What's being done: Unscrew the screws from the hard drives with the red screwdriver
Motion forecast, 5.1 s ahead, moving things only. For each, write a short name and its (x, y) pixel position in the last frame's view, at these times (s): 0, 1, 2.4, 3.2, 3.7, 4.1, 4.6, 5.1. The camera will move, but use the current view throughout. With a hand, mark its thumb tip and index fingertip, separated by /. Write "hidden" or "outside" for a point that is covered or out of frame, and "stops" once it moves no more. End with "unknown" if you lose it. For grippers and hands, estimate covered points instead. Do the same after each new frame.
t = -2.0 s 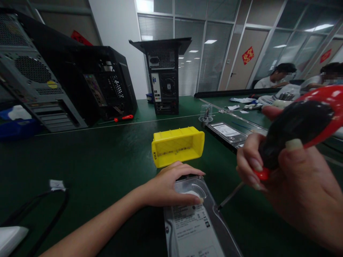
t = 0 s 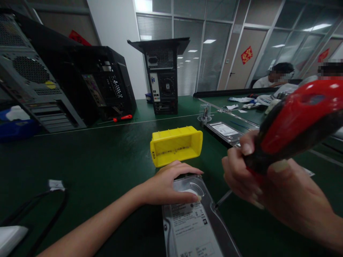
red and black screwdriver: (281, 139) (283, 147) (268, 137) (268, 135) (277, 140) (277, 142) (276, 144) (260, 137)
right hand: (272, 160)/(247, 155) (272, 170)/(247, 166) (270, 151)/(234, 143) (266, 149)/(229, 142) (262, 162)/(245, 164) unknown

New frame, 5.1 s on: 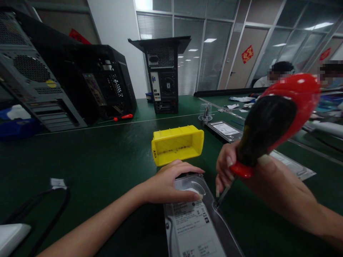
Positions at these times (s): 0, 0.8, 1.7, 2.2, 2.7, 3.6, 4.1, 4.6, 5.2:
red and black screwdriver: (262, 136) (256, 132) (267, 138) (276, 142) (266, 136) (274, 137) (279, 138) (267, 134) (266, 132)
right hand: (248, 156)/(226, 163) (244, 150)/(226, 136) unknown

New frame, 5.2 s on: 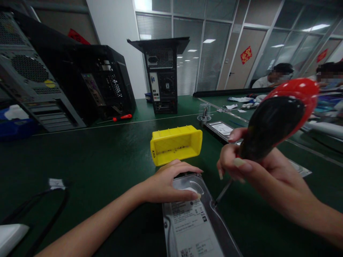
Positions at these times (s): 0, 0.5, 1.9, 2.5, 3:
red and black screwdriver: (264, 132) (258, 135) (267, 135) (282, 140) (298, 159)
right hand: (236, 159)/(227, 140) (253, 153)/(229, 137) (268, 148)/(238, 145) (265, 167)/(241, 157) (263, 171)/(264, 177)

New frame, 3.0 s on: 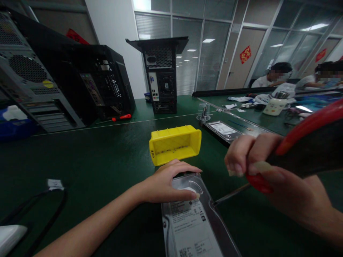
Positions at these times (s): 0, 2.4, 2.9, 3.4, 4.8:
red and black screwdriver: (292, 157) hidden hidden (297, 141) hidden

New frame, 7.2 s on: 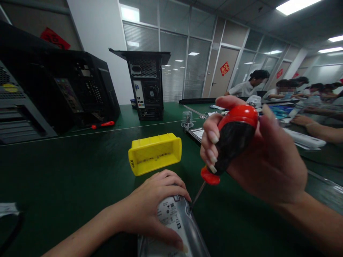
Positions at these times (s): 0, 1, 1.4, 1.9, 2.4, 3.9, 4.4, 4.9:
red and black screwdriver: (226, 146) (231, 150) (230, 148) (227, 146) (215, 144) (224, 145) (226, 149) (229, 150)
left hand: (179, 251)/(191, 207) (178, 253)/(192, 204) (179, 252)/(193, 200) (182, 251)/(189, 182) (182, 253)/(191, 190) stops
right hand: (263, 106)/(222, 105) (245, 120)/(239, 120) (243, 120)/(237, 121) (241, 121)/(231, 115) (229, 128)/(224, 100) (252, 120)/(229, 119) (251, 121)/(241, 117) (272, 107)/(241, 121)

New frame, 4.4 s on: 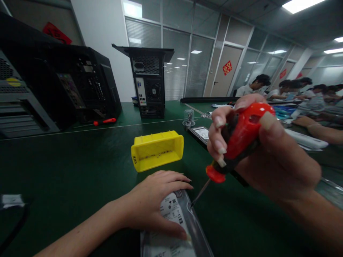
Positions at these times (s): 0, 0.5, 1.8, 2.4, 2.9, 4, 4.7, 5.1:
red and black screwdriver: (234, 144) (237, 145) (233, 147) (235, 145) (230, 145) (230, 145) (231, 141) (228, 141)
left hand: (186, 246)/(194, 189) (186, 245)/(194, 188) (187, 232)/(194, 191) (187, 232)/(194, 192) (187, 230)/(194, 191) (187, 230)/(194, 191) (185, 228)/(195, 192) (184, 229)/(193, 191)
right hand: (262, 115)/(250, 112) (284, 101)/(251, 116) (283, 103)/(238, 118) (268, 103)/(249, 123) (280, 95)/(239, 111) (271, 94)/(233, 116) (269, 96)/(238, 118) (273, 93)/(227, 117)

